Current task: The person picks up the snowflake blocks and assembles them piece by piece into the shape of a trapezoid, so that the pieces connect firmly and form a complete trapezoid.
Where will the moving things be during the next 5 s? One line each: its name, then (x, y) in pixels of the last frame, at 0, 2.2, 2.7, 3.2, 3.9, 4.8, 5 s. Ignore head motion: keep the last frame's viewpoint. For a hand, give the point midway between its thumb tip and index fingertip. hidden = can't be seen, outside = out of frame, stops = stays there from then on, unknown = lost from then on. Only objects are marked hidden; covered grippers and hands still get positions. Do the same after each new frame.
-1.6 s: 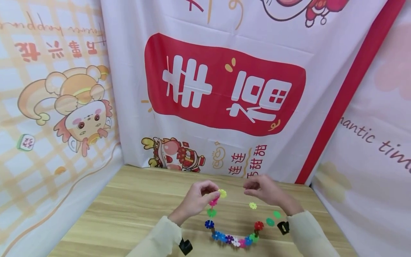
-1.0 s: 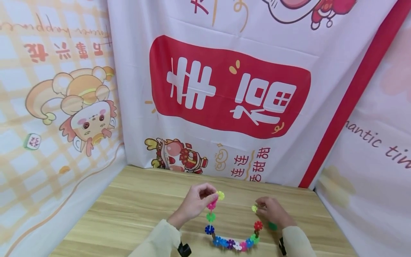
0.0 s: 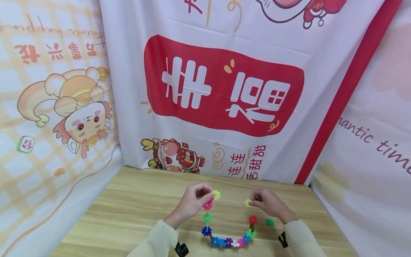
yellow snowflake block: (248, 203) (222, 199) (225, 197) (221, 193) (218, 193) stops
dark green snowflake block: (270, 222) (270, 222) (270, 222) (270, 222) (270, 224) (231, 193) (226, 192)
left hand: (211, 194) (215, 197) (224, 198) (219, 195) (216, 195) stops
right hand: (247, 203) (222, 200) (231, 197) (262, 215) (267, 220) (230, 193) (226, 192)

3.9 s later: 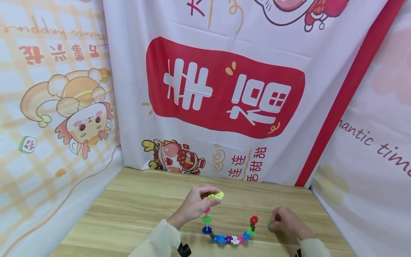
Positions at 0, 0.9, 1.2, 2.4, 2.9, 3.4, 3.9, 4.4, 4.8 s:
dark green snowflake block: (270, 226) (232, 195) (228, 194) (227, 195) (224, 194) stops
light green snowflake block: (277, 216) (277, 216) (277, 216) (277, 216) (277, 216) (275, 217) (273, 213) (248, 197) (233, 197)
right hand: (267, 222) (231, 195) (228, 193) (227, 192) (270, 205) (272, 216) (270, 212) (246, 198) (231, 198)

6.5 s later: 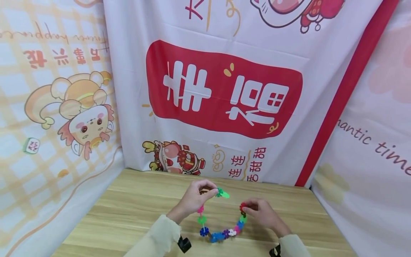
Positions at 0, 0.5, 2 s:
multicolored snowflake block chain: (226, 233) (229, 224) hidden

